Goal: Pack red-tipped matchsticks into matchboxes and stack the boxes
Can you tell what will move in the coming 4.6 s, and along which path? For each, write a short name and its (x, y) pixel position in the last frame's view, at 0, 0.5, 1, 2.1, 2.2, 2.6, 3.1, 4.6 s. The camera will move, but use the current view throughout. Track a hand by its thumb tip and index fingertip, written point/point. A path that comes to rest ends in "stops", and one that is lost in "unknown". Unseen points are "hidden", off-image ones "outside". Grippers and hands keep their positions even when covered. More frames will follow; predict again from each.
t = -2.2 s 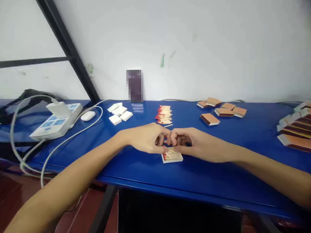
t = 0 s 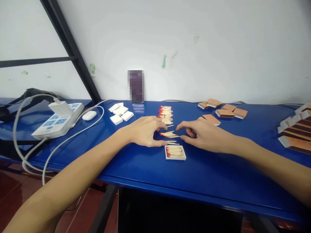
bunch of red-tipped matchsticks: (169, 135) (168, 135) (168, 134) (168, 136) (170, 134) (175, 148) stops
left hand: (167, 144)/(166, 132) (169, 142)/(166, 134) (170, 137)/(168, 136) (167, 137)/(167, 139) (168, 136)/(168, 138) (175, 152)/(175, 152) (181, 150)/(173, 147) (169, 157)/(177, 148)
right hand: (180, 136)/(177, 134) (175, 136)/(179, 141) (172, 136)/(171, 136) (174, 136)/(170, 137) (176, 135)/(171, 136) (181, 152)/(181, 153) (182, 155)/(179, 152) (182, 152)/(183, 153)

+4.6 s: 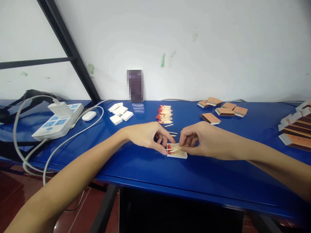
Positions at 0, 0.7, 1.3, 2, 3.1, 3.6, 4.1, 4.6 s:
left hand: (169, 156)/(177, 147) (175, 152)/(174, 148) (173, 162)/(173, 149) (175, 164)/(171, 148) (166, 134)/(168, 134) (168, 138)/(166, 139) (176, 140)/(170, 142) (169, 136)/(169, 136)
right hand: (182, 151)/(183, 152) (180, 155)/(181, 154) (180, 152)/(179, 155) (178, 140)/(177, 142) (173, 134)/(174, 137) (176, 137)/(180, 140) (182, 141)/(186, 144) (179, 147)/(182, 147)

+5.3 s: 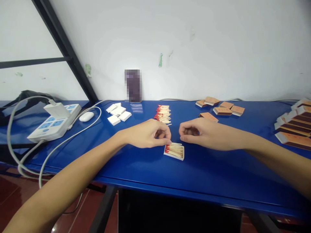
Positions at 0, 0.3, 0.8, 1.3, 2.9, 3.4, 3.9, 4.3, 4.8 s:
orange matchbox sleeve: (208, 117) (208, 117) (208, 117) (202, 118) (183, 141) (239, 137) (300, 131) (300, 135) (300, 135)
orange matchbox sleeve: (222, 111) (222, 111) (222, 111) (222, 111) (222, 111) (222, 111) (222, 111) (217, 106) (211, 111)
left hand: (171, 143)/(166, 145) (174, 142)/(168, 142) (174, 156)/(167, 147) (173, 161)/(177, 147) (178, 156)/(173, 137) (179, 148)/(170, 142) (118, 101)/(115, 105) (118, 118)/(115, 116) (119, 123)/(110, 118)
right hand: (181, 141)/(188, 144) (178, 149)/(186, 150) (172, 151)/(179, 149) (203, 121)/(207, 120) (189, 149)/(180, 142) unknown

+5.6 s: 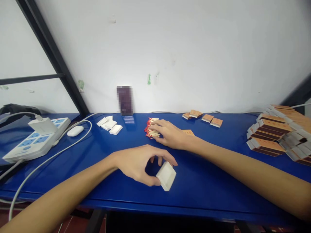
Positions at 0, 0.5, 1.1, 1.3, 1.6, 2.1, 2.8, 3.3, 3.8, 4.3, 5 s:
white matchbox tray: (166, 176) (164, 174) (166, 174) (166, 172) (164, 168) stops
left hand: (158, 182)/(175, 166) (144, 141)/(150, 139) (175, 198)/(170, 160) (169, 186)/(173, 164) (155, 146)/(156, 141) (148, 139)/(152, 139) (147, 140)/(153, 139) (147, 140)/(153, 140) (146, 139)/(153, 141) (146, 140)/(154, 143) (145, 137)/(149, 137)
right hand: (154, 137)/(149, 132) (159, 136)/(156, 134) (158, 138)/(157, 141) (158, 138)/(157, 141) (159, 138)/(155, 141) (158, 138)/(156, 140) (160, 137)/(158, 138) (159, 139)/(158, 140) (159, 139)/(156, 138) (158, 139)/(156, 139) (157, 144)/(158, 146)

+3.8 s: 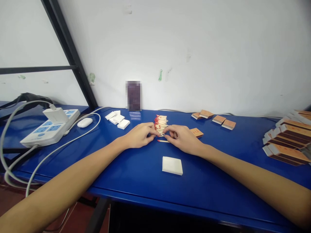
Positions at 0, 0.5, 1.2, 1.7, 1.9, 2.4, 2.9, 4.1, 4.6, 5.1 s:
left hand: (154, 136)/(161, 138) (154, 136)/(161, 139) (153, 134)/(157, 133) (157, 134)/(156, 135) (156, 134)/(156, 135) (155, 137)/(156, 138) (156, 139)/(157, 140) (154, 134)/(157, 133) (154, 133)/(158, 133) (154, 134)/(159, 134)
right hand: (167, 136)/(164, 135) (166, 136)/(164, 136) (166, 141)/(166, 143) (168, 133)/(167, 136) (170, 133)/(167, 133) (167, 135)/(165, 137) (166, 137)/(159, 138) (167, 134)/(164, 137) (168, 133)/(164, 134) (167, 134)/(163, 134)

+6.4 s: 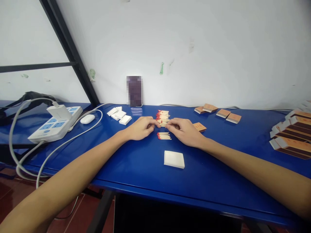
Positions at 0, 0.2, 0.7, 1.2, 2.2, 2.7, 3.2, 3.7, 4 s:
left hand: (152, 127)/(160, 129) (154, 127)/(160, 128) (155, 127)/(162, 125) (155, 128)/(161, 128) (157, 129)/(157, 131) stops
right hand: (168, 126)/(166, 131) (169, 126)/(164, 128) (170, 127)/(163, 127) (171, 128)/(164, 127) (173, 130)/(171, 133) (170, 128)/(169, 131) (170, 131)/(169, 133) (170, 131)/(168, 133) (171, 127)/(167, 129)

